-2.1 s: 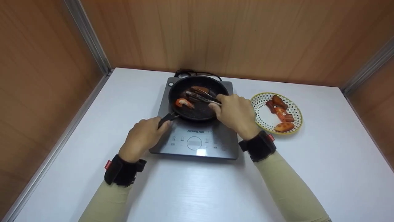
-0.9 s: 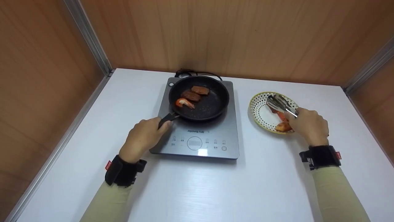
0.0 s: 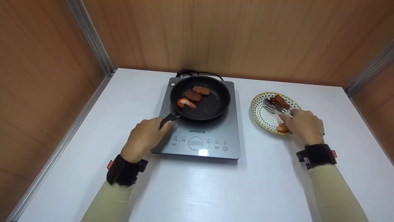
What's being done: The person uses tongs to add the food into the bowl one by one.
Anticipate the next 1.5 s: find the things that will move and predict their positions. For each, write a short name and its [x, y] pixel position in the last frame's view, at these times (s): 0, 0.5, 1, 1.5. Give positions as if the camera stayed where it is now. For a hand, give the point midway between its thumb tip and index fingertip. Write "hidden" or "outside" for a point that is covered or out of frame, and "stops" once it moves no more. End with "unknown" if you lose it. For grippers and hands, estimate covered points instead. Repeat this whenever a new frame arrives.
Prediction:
metal tongs: [279, 109] [279, 109] [280, 107] [267, 101]
dark red meat strip: [270, 104] [269, 104] [270, 103] [255, 95]
right hand: [284, 117] [283, 116] [282, 115] [271, 108]

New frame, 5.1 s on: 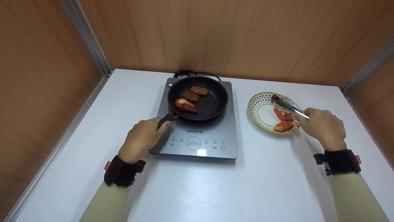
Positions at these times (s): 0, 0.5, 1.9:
metal tongs: [292, 108] [293, 114] [283, 109]
orange shrimp: [279, 114] [279, 114] [266, 101]
right hand: [296, 115] [298, 121] [285, 116]

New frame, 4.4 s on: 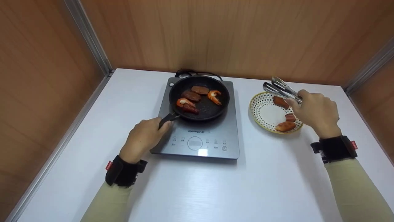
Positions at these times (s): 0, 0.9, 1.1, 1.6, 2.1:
metal tongs: [284, 91] [297, 110] stops
right hand: [289, 99] [303, 117] [301, 118] stops

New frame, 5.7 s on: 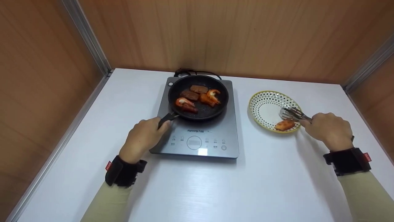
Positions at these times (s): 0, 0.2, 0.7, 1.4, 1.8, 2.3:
metal tongs: [297, 115] [296, 115] [293, 114] [287, 109] [246, 101] [217, 104]
small striped pork belly piece: [288, 115] [287, 113] [284, 112] [273, 103] [230, 97] [204, 106]
right hand: [304, 126] [302, 125] [299, 123] [291, 117] [252, 110] [224, 111]

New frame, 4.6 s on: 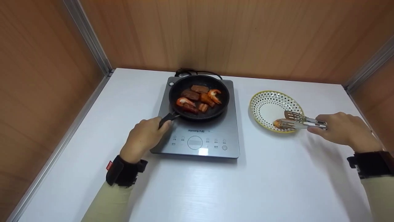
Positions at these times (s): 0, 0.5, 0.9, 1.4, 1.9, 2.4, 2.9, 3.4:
metal tongs: [303, 122] [302, 122] [300, 122] [297, 122] [294, 121] [278, 111] [235, 103] [220, 105]
golden chicken wing: [281, 124] [280, 121] [279, 120] [276, 119] [274, 117] [255, 105] [213, 106] [207, 111]
right hand: [309, 127] [308, 127] [304, 127] [302, 127] [300, 127] [287, 119] [248, 104] [231, 103]

